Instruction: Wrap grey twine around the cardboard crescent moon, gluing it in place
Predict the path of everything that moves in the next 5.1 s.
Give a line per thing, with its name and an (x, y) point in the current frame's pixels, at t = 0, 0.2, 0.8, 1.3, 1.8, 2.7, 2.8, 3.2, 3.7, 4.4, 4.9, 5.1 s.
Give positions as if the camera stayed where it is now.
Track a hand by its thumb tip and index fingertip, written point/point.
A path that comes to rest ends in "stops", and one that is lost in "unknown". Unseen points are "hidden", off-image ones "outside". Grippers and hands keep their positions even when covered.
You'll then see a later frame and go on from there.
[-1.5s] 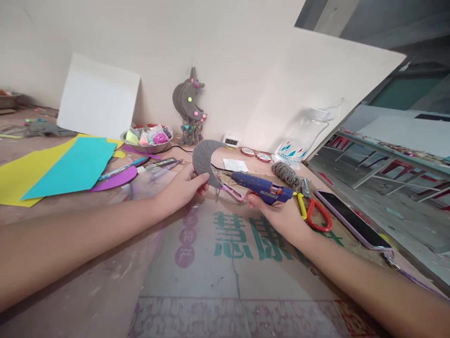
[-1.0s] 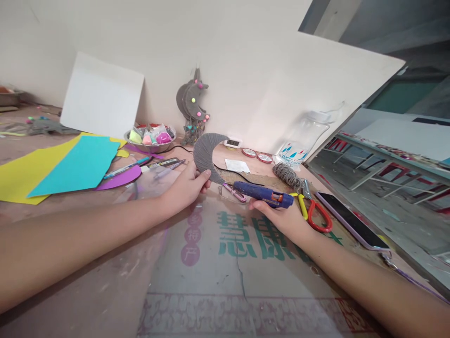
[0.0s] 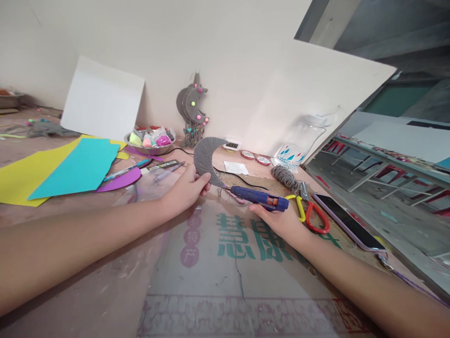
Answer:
grey twine-wrapped crescent moon: (203, 157) (203, 157) (203, 157) (203, 157) (203, 157) (205, 157) (205, 156) (206, 156) (201, 153) (195, 150) (200, 154) (201, 159)
blue hot glue gun: (259, 197) (259, 197) (259, 197) (259, 197) (259, 197) (280, 169) (276, 165) (253, 161) (257, 163) stops
left hand: (212, 174)/(207, 179) (212, 174)/(207, 179) (211, 174)/(206, 179) (212, 175)/(207, 178) (212, 174)/(207, 177) (215, 173)/(209, 178) (214, 172)/(210, 178) (217, 171)/(211, 178) (214, 166)/(210, 175) (208, 164)/(206, 173) (212, 166)/(210, 175) (213, 171)/(211, 170)
right hand: (248, 204)/(248, 201) (248, 203)/(248, 200) (248, 203)/(248, 200) (247, 203)/(249, 201) (248, 202)/(246, 198) (271, 173)/(266, 180) (268, 168)/(265, 173) (251, 164)/(256, 170) (241, 188)/(237, 177) (294, 198)/(298, 206) (229, 206)/(226, 187) (229, 205)/(224, 211)

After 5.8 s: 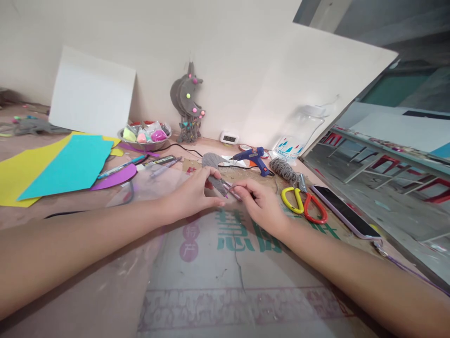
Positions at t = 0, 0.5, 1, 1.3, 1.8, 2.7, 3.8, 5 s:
grey twine-wrapped crescent moon: (211, 165) (208, 154) (207, 152) (208, 152) (211, 153) (209, 156) (211, 158) (207, 154)
left hand: (225, 203)/(221, 181) (228, 193)/(217, 173) (226, 192)/(215, 172) (226, 193)/(215, 174) (228, 197)/(217, 178) (217, 177)/(216, 176) (223, 191)/(213, 179) (214, 170)/(213, 176)
right hand: (237, 188)/(232, 192) (245, 183)/(240, 189) (250, 178)/(242, 171) (234, 193)/(228, 185) (235, 190)/(236, 195) (234, 186)/(235, 190) (232, 190)/(233, 194) (234, 186)/(228, 198)

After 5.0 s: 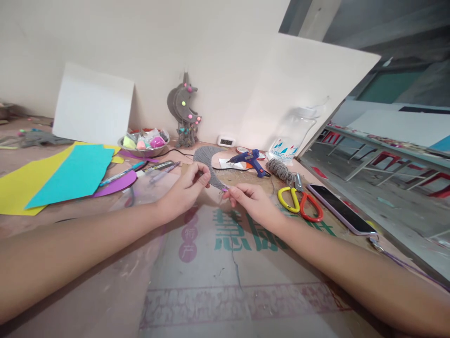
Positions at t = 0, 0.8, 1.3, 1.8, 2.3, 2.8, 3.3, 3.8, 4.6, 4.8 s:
grey twine-wrapped crescent moon: (202, 159) (205, 159) (205, 158) (211, 159) stops
left hand: (209, 174)/(209, 179) (205, 172)/(207, 159) (204, 171)/(206, 156) (209, 177)/(211, 159) stops

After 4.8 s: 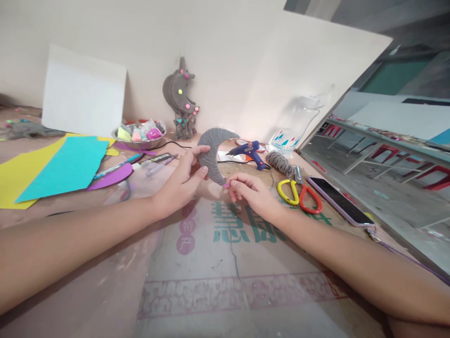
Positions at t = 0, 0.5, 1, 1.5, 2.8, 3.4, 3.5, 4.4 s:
grey twine-wrapped crescent moon: (208, 149) (209, 148) (209, 148) (206, 160) (200, 156) (199, 155) (198, 155) (202, 157)
left hand: (206, 168)/(209, 150) (207, 169)/(210, 149) (207, 168)/(210, 149) (216, 174)/(218, 167) (215, 178)/(212, 188) (216, 176)/(213, 185) stops
right hand: (230, 184)/(228, 189) (228, 183)/(227, 193) (230, 187)/(227, 192) (231, 188)/(233, 191) (230, 190)/(229, 191) (229, 183)/(230, 188) (232, 177)/(232, 184) (229, 185)/(224, 179)

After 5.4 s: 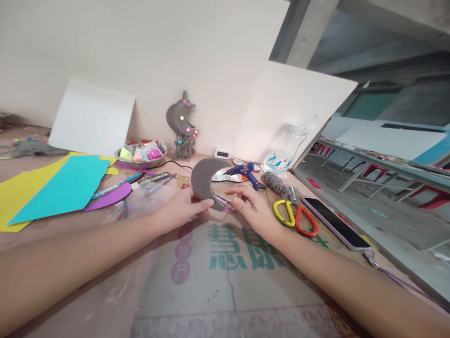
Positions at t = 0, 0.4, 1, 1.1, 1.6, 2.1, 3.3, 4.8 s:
grey twine-wrapped crescent moon: (201, 178) (206, 190) (187, 181) (186, 181) (189, 177) (184, 173) stops
blue hot glue gun: (245, 172) (245, 172) (244, 172) (245, 171) (256, 167) (258, 199) (246, 213) (246, 212)
left hand: (218, 203)/(214, 206) (222, 206)/(217, 196) (211, 191)/(208, 203) (211, 190)/(207, 205) (210, 190)/(202, 211) (207, 191)/(201, 206) stops
right hand: (232, 197)/(227, 194) (223, 211)/(226, 214) (253, 175)/(255, 176) (251, 177)/(255, 167) (254, 178)/(255, 177) (244, 208)/(246, 207) (233, 223)/(239, 219) (233, 221)/(239, 219)

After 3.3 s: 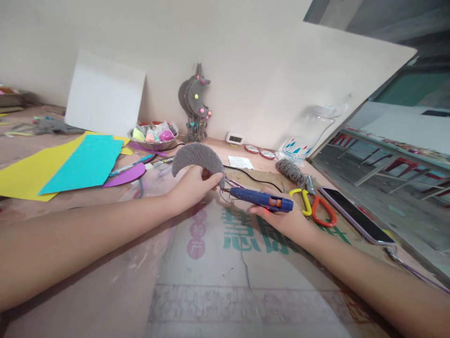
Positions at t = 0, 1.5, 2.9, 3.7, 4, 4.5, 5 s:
blue hot glue gun: (262, 199) (262, 198) (263, 196) (263, 196) (263, 195) (275, 180) (263, 153)
right hand: (248, 208)/(255, 205) (249, 206)/(254, 205) (251, 203)/(252, 196) (251, 204)/(250, 191) (250, 203)/(250, 193) (264, 185)/(264, 189) (258, 157)/(261, 158)

